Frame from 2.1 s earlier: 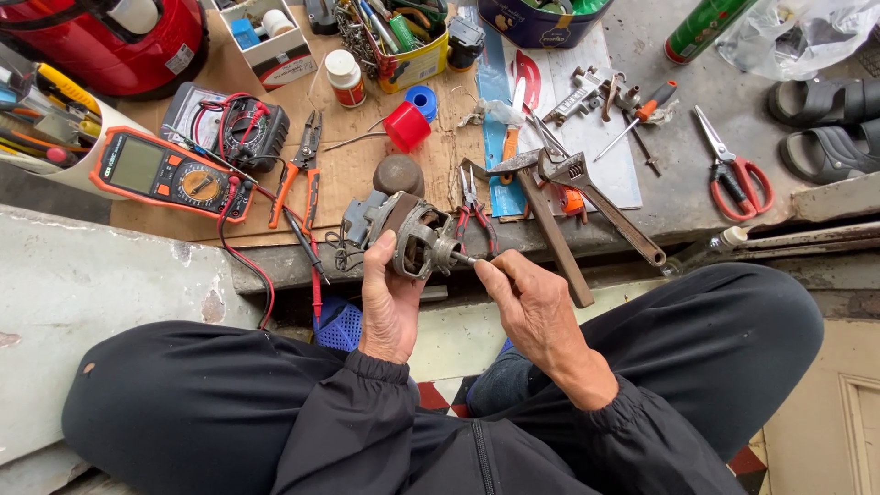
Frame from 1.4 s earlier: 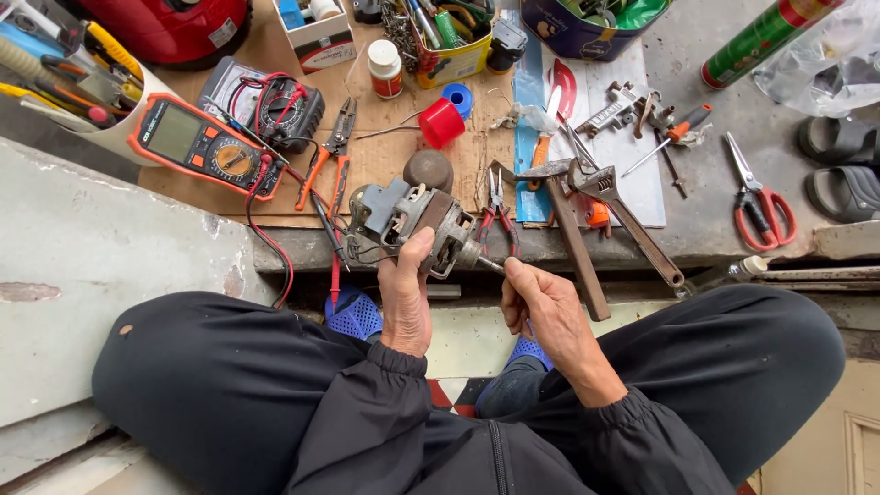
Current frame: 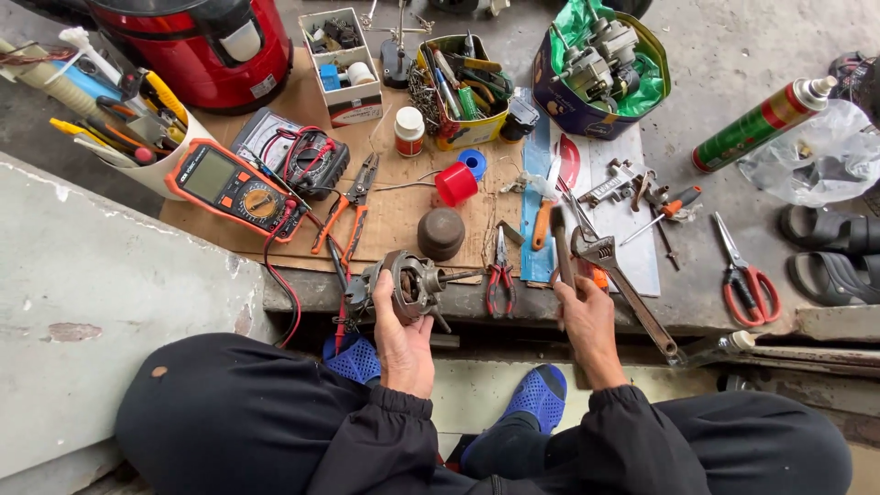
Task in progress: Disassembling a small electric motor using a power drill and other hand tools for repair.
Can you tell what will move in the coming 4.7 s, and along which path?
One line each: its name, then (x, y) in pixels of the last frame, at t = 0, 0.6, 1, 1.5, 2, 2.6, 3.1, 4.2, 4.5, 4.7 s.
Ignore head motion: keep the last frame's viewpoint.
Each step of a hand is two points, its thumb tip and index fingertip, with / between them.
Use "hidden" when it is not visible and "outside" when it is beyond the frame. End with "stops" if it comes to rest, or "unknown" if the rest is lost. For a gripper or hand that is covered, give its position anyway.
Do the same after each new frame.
small grey electric motor: (401, 286) (395, 287) (399, 287) (423, 283) (422, 287) (416, 292) (416, 290) (422, 288) stops
hammer with wooden handle: (565, 268) (541, 316) (547, 307) (532, 253) stops
left hand: (382, 259)/(390, 273) (367, 284)/(393, 266) (374, 285)/(396, 267) (418, 275)/(422, 281) (423, 284)/(410, 279) (426, 279)/(409, 280) (420, 281)/(407, 280) (427, 281)/(414, 278) stops
right hand: (557, 286)/(561, 281) (531, 333)/(528, 304) (534, 315)/(533, 298) (494, 306)/(493, 304) (486, 312)/(492, 331) (491, 317)/(488, 342) (488, 324)/(489, 322) (493, 324)/(494, 344) (490, 328)/(500, 329) (518, 304)/(499, 347)

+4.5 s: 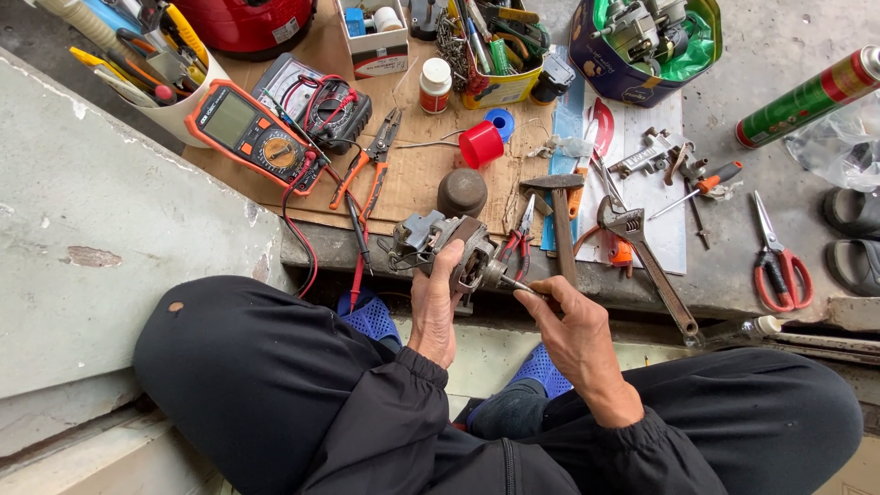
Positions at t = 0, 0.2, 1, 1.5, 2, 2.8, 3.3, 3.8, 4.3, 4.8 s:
small grey electric motor: (452, 250) (454, 250) (463, 255) (491, 249) (585, 198) (755, 53) (711, 14) (715, 36) stops
left hand: (463, 237)/(443, 238) (465, 241)/(444, 240) (459, 255)/(466, 241) (498, 251)/(493, 232) (609, 229)/(573, 192) (497, 209)/(453, 162) (483, 215)/(455, 181) (486, 200)/(445, 159) (566, 77)/(562, 96) (560, 209)/(567, 127)
right hand: (518, 294)/(529, 296) (550, 272)/(525, 315) (527, 307)/(529, 306) (524, 300)/(565, 242) (576, 241)/(622, 185) (777, 50)/(756, 59) outside/(715, 8) (816, 47)/(777, 72) (809, 177)/(779, 174) (725, 131)/(716, 138)

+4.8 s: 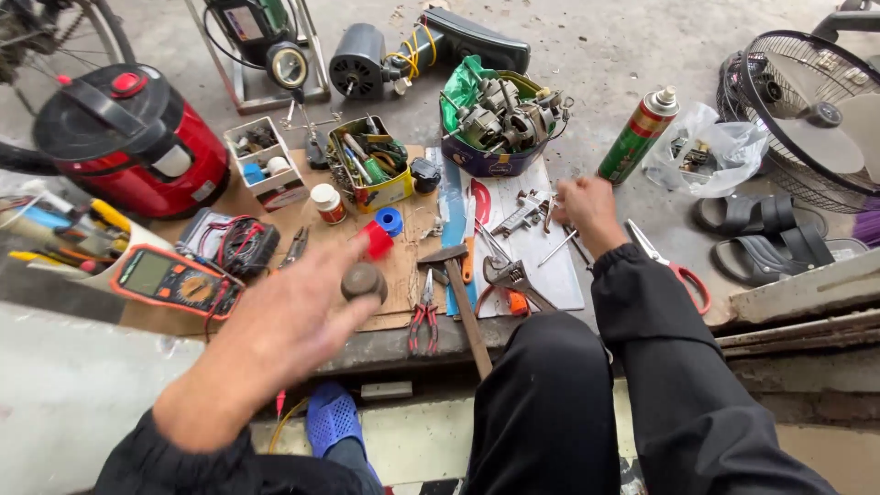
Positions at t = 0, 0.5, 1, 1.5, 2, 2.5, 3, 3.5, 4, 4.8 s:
silver paint spray gun: (524, 213) (544, 198) (526, 182) (407, 241) (375, 266) (400, 281) (335, 297) (369, 316) (374, 317) (366, 313)
left hand: (368, 306)/(365, 237) (365, 288)/(366, 240) (410, 229)/(410, 203) (342, 212)/(406, 217) (371, 304)/(362, 259) (396, 327)/(383, 280) (343, 302)/(344, 278) (365, 341)/(365, 285) (372, 342)/(372, 290) (365, 324)/(365, 286)
right hand: (563, 188)/(560, 194) (564, 213)/(572, 217) (552, 187)/(551, 186) (454, 248)/(457, 231) (436, 247)/(417, 245) (432, 261)/(421, 261) (439, 233)/(429, 244) (383, 315)/(379, 325) (389, 324)/(390, 324) (380, 320)/(371, 311)

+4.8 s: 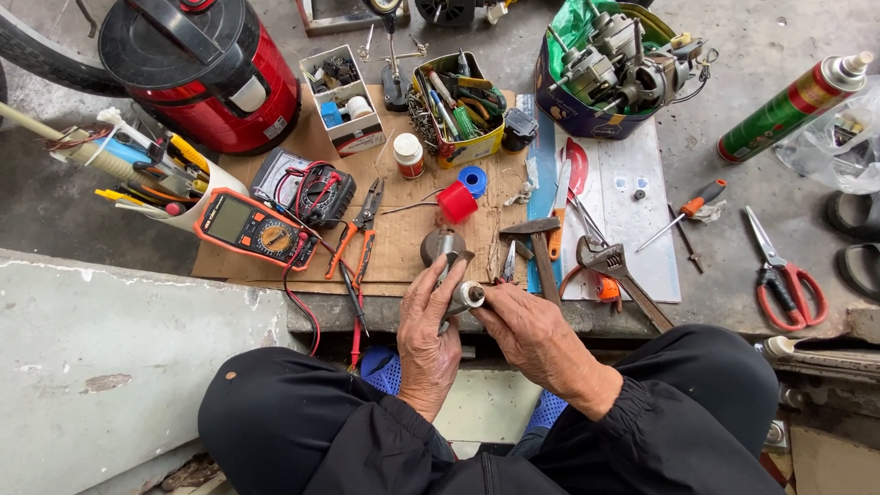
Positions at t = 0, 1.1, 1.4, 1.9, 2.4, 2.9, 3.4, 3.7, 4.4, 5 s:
silver paint spray gun: (458, 292) (458, 292) (465, 295) (464, 298) (447, 311) (447, 309) (452, 304) (472, 308) stops
left hand: (454, 302)/(464, 266) (458, 304)/(464, 264) (467, 324)/(459, 268) (477, 319)/(457, 270) (450, 307)/(455, 295) (446, 308)/(452, 295) (457, 316)/(456, 287) (476, 334)/(473, 299) stops
right hand: (480, 307)/(470, 295) (481, 304)/(471, 290) (485, 298)/(477, 289) (490, 287)/(479, 296) (487, 289)/(474, 283) (483, 297)/(472, 281) (495, 282)/(481, 279) (514, 277)/(498, 265) (508, 299)/(498, 277) (511, 295)/(498, 281)

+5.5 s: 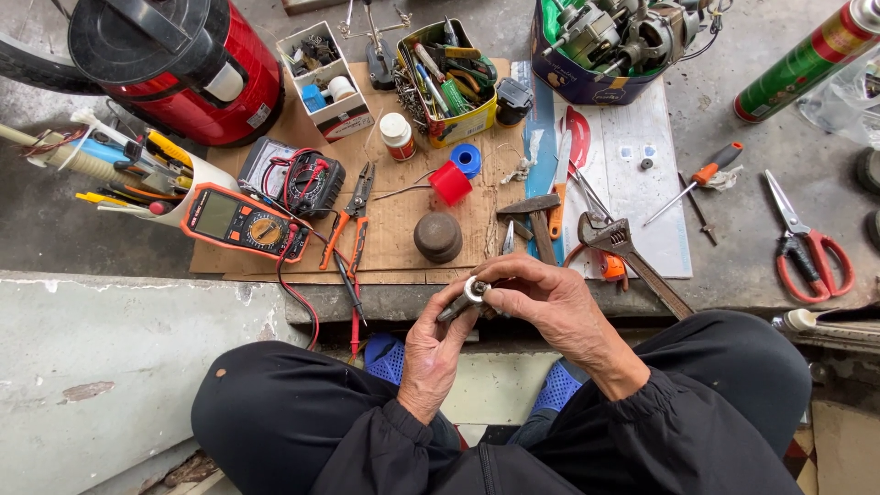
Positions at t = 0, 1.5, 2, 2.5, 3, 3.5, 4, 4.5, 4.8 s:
silver paint spray gun: (463, 300) (462, 297) (446, 293) (448, 303) (449, 303) (449, 307) (450, 308) (453, 310) (457, 304)
left hand: (479, 318)/(473, 284) (467, 313)/(464, 284) (438, 292)/(439, 284) (414, 281)/(429, 269) (416, 284)/(431, 270) (417, 284)/(433, 268) (417, 284)/(430, 270) (419, 283)/(432, 270) (432, 285)/(434, 277)
right hand: (492, 300)/(481, 283) (495, 282)/(475, 272) (486, 316)/(481, 245) (479, 339)/(473, 277) (476, 342)/(477, 278) (472, 347)/(478, 300) (470, 346)/(474, 291) (474, 346)/(481, 280) (473, 342)/(483, 289)

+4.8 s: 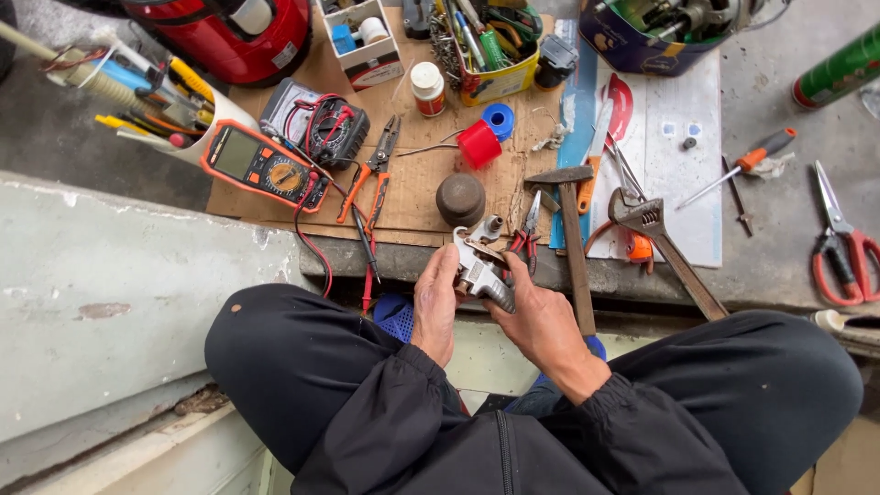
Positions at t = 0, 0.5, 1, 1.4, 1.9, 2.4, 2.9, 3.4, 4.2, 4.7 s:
silver paint spray gun: (480, 267) (480, 271) (479, 274) (480, 275) (505, 255) (516, 253) (513, 251) (512, 255) (514, 256) (492, 253)
left hand: (459, 244)/(459, 237) (451, 251)/(458, 245) (455, 250)/(464, 245) (454, 251)/(464, 247) (451, 249)/(473, 240) (446, 235)/(457, 231) (444, 239)/(455, 236) (444, 238)/(455, 239) (445, 240)/(455, 244) (499, 262)/(480, 225)
right hand: (491, 307)/(508, 256) (476, 314)/(508, 255) (470, 316)/(505, 258) (471, 316)/(504, 260) (512, 294)/(502, 289) (538, 275)/(513, 268) (565, 263)/(508, 268) (574, 259)/(507, 264) (560, 260)/(507, 269) (494, 294)/(504, 259)

